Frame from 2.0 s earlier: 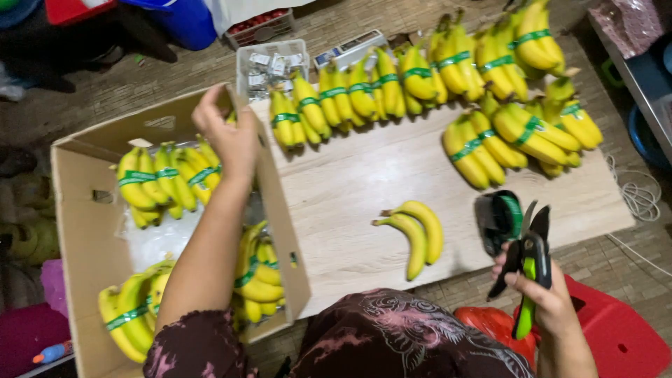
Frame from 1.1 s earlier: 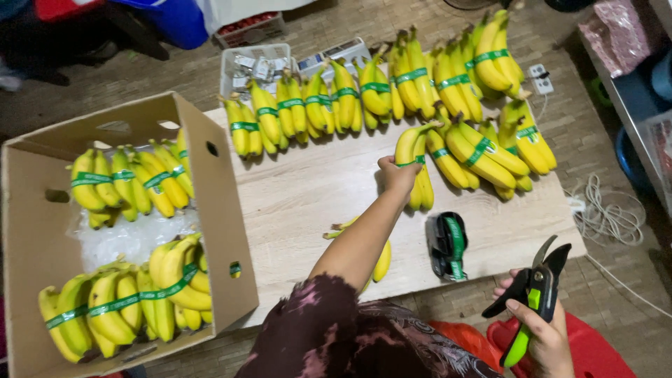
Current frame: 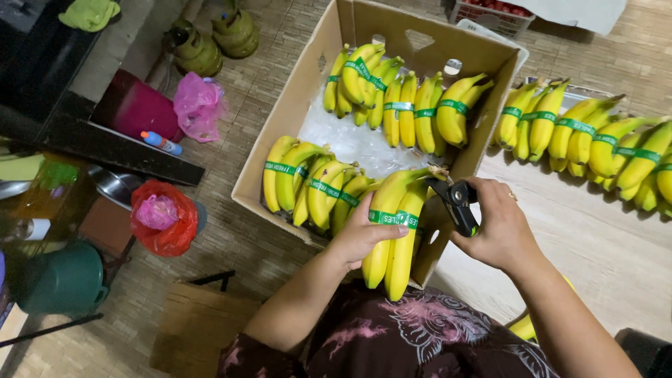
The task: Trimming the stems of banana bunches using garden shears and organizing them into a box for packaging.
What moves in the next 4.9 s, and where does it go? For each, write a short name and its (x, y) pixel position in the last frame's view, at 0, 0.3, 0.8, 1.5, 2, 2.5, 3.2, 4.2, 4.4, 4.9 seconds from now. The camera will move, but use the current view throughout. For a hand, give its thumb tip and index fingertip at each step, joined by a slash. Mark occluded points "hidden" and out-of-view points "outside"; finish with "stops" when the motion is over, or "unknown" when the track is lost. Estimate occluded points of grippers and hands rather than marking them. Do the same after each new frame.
black and green garden shears: (456, 202) (445, 203) (465, 213) outside outside outside outside (465, 215) (467, 225) (561, 256)
green-taped banana bunch: (394, 226) (384, 229) (383, 219) (354, 116) (351, 136) stops
green-taped banana bunch: outside outside outside outside outside outside (642, 272) (405, 241) (410, 244) (423, 116)
left hand: (406, 233)/(392, 196) (396, 232)/(382, 200) (395, 220)/(381, 198) (340, 102)/(336, 101) (563, 116)/(576, 104) outside (612, 250)/(613, 231) (414, 239)/(407, 195) (419, 248)/(414, 207) (411, 141)/(413, 100)
right hand: (452, 233)/(464, 182) (443, 232)/(452, 193) (456, 237)/(467, 204) (662, 348)/(662, 313) outside outside (668, 370)/outside (458, 246)/(468, 200) (462, 254)/(472, 221) (532, 273)/(544, 251)

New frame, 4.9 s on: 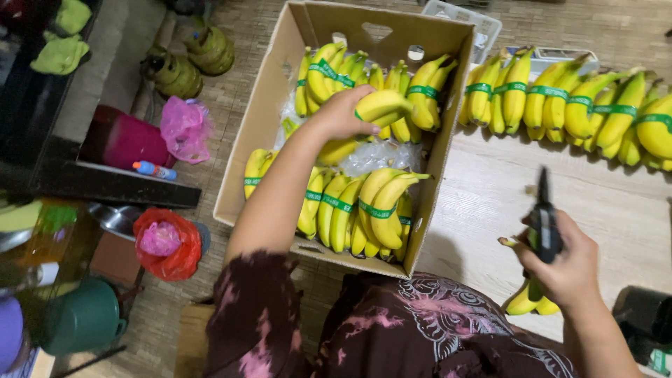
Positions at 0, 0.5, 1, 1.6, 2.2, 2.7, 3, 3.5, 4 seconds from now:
black and green garden shears: (544, 226) outside outside outside outside outside outside (474, 189) (444, 177)
green-taped banana bunch: (380, 108) (398, 158) (385, 145) stops
green-taped banana bunch: outside outside outside outside outside outside (597, 211) (407, 218) (374, 208)
left hand: (379, 133)/(375, 92) (390, 158)/(397, 135) (622, 246)/(618, 229) (431, 105)/(426, 106) outside/(636, 207) (666, 216)/(620, 196) (582, 200)/(580, 183) (420, 221)/(397, 181) (387, 215)/(367, 177)
right hand: (518, 247)/(527, 223) outside outside outside outside outside outside (470, 220)/(472, 170) (440, 204)/(444, 173)

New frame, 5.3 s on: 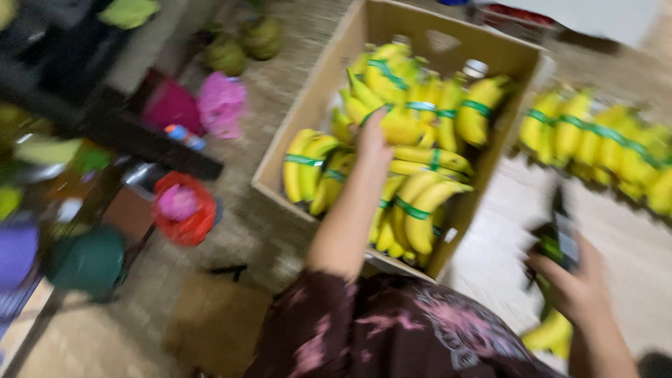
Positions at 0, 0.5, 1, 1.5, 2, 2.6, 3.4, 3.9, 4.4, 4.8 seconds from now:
black and green garden shears: (561, 236) outside outside outside outside (540, 234) (474, 211) (487, 204) (623, 267) outside
green-taped banana bunch: (378, 113) (379, 118) (363, 124) stops
green-taped banana bunch: outside outside outside outside outside (471, 211) (420, 181) (423, 183) (411, 99) (422, 84)
left hand: (384, 107)/(362, 113) (369, 75)/(380, 77) outside outside outside (486, 238)/(442, 179) (426, 211)/(393, 162) (430, 213)/(402, 165) (417, 105)/(416, 105) (422, 83)/(397, 66)
right hand: (531, 260)/(535, 236) outside outside outside outside (520, 257)/(544, 213) (467, 237)/(467, 199) (473, 231)/(472, 213) (589, 285)/(586, 260) outside

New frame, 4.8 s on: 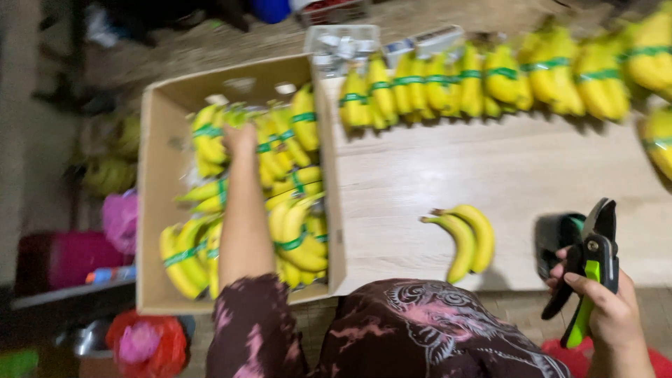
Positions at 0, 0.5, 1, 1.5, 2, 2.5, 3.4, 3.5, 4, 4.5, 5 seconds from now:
black and green garden shears: (596, 257) outside outside outside (465, 187) (348, 190) (339, 197) (342, 199) (340, 198) (392, 184) (485, 233)
green-taped banana bunch: (250, 128) (249, 148) stops
green-taped banana bunch: (658, 142) (658, 142) (646, 148) (617, 176) (400, 202) (288, 238) (282, 245) (281, 249) (286, 250) (234, 191) (286, 121)
left hand: (256, 123)/(228, 120) (620, 162)/(586, 149) (654, 156)/(601, 148) (626, 194)/(615, 166) (414, 219)/(388, 174) (298, 252)/(271, 210) (290, 265)/(264, 225) (288, 266)/(263, 226) (289, 270)/(269, 227) (241, 199)/(220, 171) (289, 120)/(268, 106)
right hand: (571, 276)/(562, 254) (664, 338)/(657, 307) unknown

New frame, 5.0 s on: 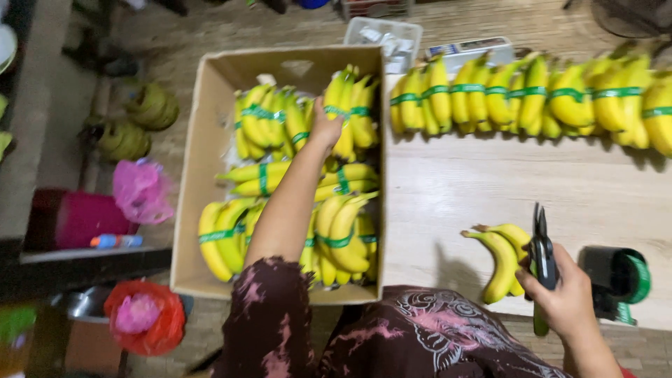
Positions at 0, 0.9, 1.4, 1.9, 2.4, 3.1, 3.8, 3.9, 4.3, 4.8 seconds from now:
black and green garden shears: (542, 257) (591, 277) (525, 198) (401, 209) (378, 191) (378, 197) (399, 194) (397, 197) (396, 201) (393, 206)
green-taped banana bunch: (338, 113) (328, 126) stops
green-taped banana bunch: (406, 102) (397, 116) (428, 164) (334, 197) (291, 207) (297, 204) (322, 237) (322, 234) (325, 237) (322, 243)
left hand: (341, 113)/(320, 96) (414, 128)/(388, 131) (440, 195)/(398, 146) (352, 226)/(292, 188) (310, 232)/(247, 200) (311, 233)/(255, 188) (309, 265)/(326, 207) (310, 260)/(320, 200) (309, 264)/(322, 205) (305, 270)/(326, 220)
right hand: (521, 274)/(529, 254) (571, 295)/(572, 271) (521, 225)/(528, 179) (394, 224)/(398, 178) (385, 221)/(379, 179) (397, 228)/(374, 179) (429, 222)/(395, 181) (427, 222)/(392, 184) (425, 223)/(383, 194) (422, 225)/(397, 199)

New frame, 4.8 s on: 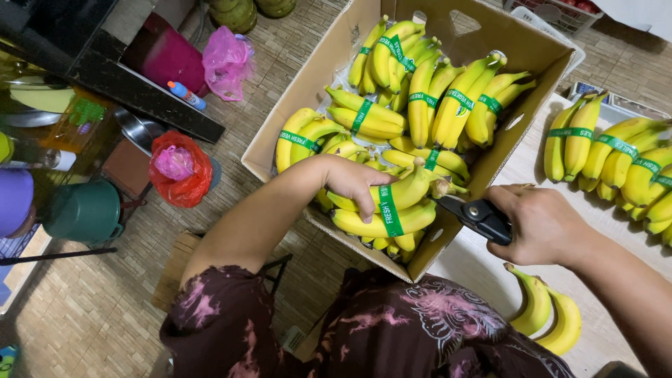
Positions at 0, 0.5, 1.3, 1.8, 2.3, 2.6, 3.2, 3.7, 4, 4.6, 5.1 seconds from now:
black and green garden shears: (478, 215) (500, 237) (511, 276) (515, 276) (526, 274) (512, 273) (543, 227) (499, 219) (509, 210) (485, 278) (476, 268)
green-taped banana bunch: (391, 207) (394, 236) (402, 293) (409, 292) (417, 301) (423, 301) (431, 227) (436, 238) (434, 237) (421, 236) (425, 237)
left hand: (368, 221)/(405, 189) (364, 241)/(406, 235) (363, 286)/(406, 298) (397, 294)/(422, 283) (414, 297)/(444, 286) (423, 300)/(450, 294) (440, 240)/(440, 206) (442, 245)/(455, 202) (449, 246)/(466, 202) (430, 237)/(429, 204) (438, 249)/(451, 225)
right hand: (495, 249)/(485, 212) (521, 273)/(482, 225) (548, 316)/(489, 275) (540, 308)/(498, 256) (540, 307)/(506, 248) (533, 312)/(499, 241) (526, 262)/(523, 215) (465, 235)/(479, 211) (473, 229)/(484, 201) (488, 313)/(482, 264) (473, 301)/(479, 253)

